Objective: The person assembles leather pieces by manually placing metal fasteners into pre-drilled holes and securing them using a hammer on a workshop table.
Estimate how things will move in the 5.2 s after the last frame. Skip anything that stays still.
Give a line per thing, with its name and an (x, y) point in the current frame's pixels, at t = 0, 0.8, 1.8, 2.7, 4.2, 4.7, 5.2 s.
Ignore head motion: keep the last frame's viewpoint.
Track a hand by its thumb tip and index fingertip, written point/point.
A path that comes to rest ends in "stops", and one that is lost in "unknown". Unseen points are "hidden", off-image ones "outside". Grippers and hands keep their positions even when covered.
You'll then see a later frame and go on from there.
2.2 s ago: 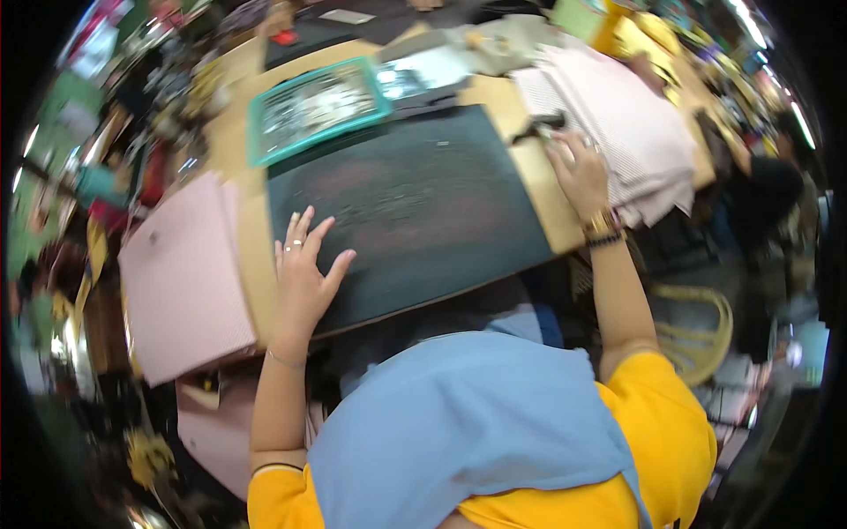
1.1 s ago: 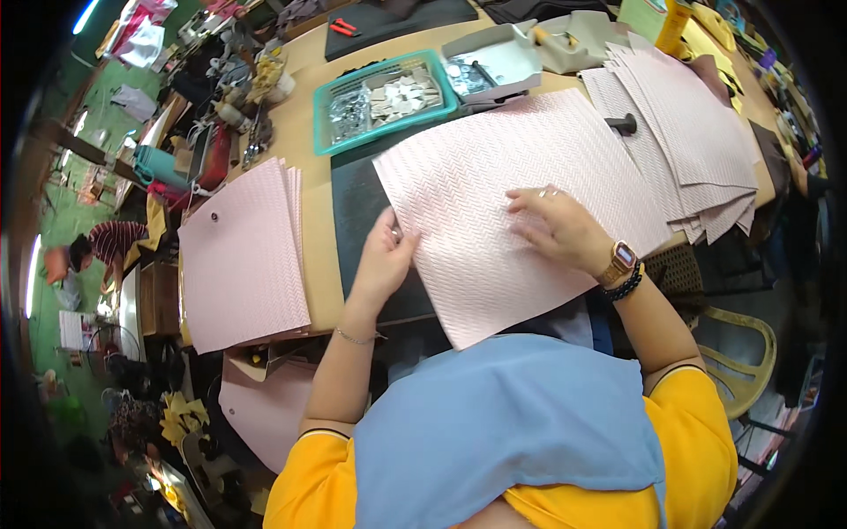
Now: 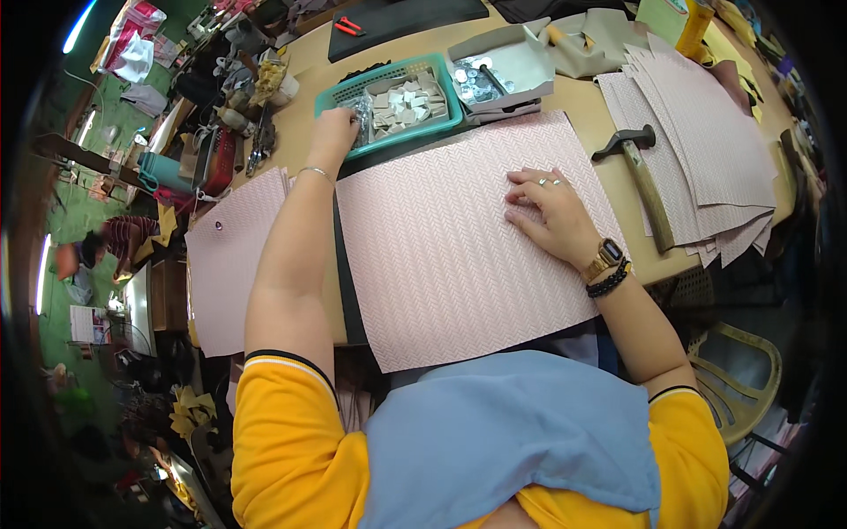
small metal snap fastener: hidden hidden (451, 187) (460, 187) (446, 147) (455, 140) (456, 139)
left hand: (354, 125)/(352, 119) (348, 117)/(345, 116) (448, 189)/(440, 171) (454, 189)/(446, 166) (444, 143)/(442, 152) (433, 135)/(438, 147) (439, 139)/(444, 150)
right hand: (515, 216)/(517, 201) (513, 213)/(517, 199) (462, 206)/(455, 188) (469, 196)/(462, 180) (455, 160)/(452, 151) (463, 146)/(460, 134) (462, 145)/(457, 134)

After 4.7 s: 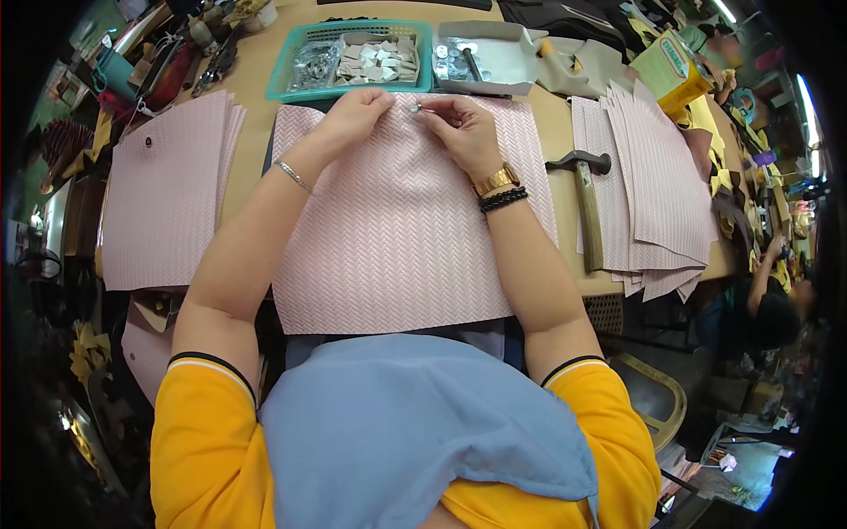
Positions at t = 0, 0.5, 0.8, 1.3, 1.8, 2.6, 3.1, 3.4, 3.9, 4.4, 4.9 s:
pink woven-pattern leather sheet: (409, 216) (410, 217) (410, 216) (409, 217) (411, 218) (403, 219) (382, 219) (384, 220) (382, 220) (386, 214) (403, 228)
small metal snap fastener: (416, 108) (417, 107) (416, 105) (410, 110) (409, 115) (421, 232) hidden hidden hidden hidden hidden
small beige square backing piece: hidden hidden hidden hidden hidden hidden hidden hidden (376, 57) (393, 125) (417, 222)
left hand: (394, 98)/(394, 112) (399, 103)/(399, 116) (398, 103)/(401, 113) (395, 102)/(397, 115) (398, 112)/(397, 113) (413, 238)/(411, 227) (414, 235)/(413, 231) (417, 234)/(413, 231) (417, 230)/(412, 227) (414, 233)/(413, 228) (401, 209)/(405, 184)
right hand: (421, 116)/(422, 104) (420, 115)/(420, 103) (420, 115)/(421, 102) (413, 121)/(414, 110) (413, 116)/(413, 100) (429, 241)/(428, 232) (329, 50)/(330, 47) (360, 26)/(365, 24) (376, 65)/(384, 60) (416, 83)/(409, 82) (430, 218)/(427, 212)

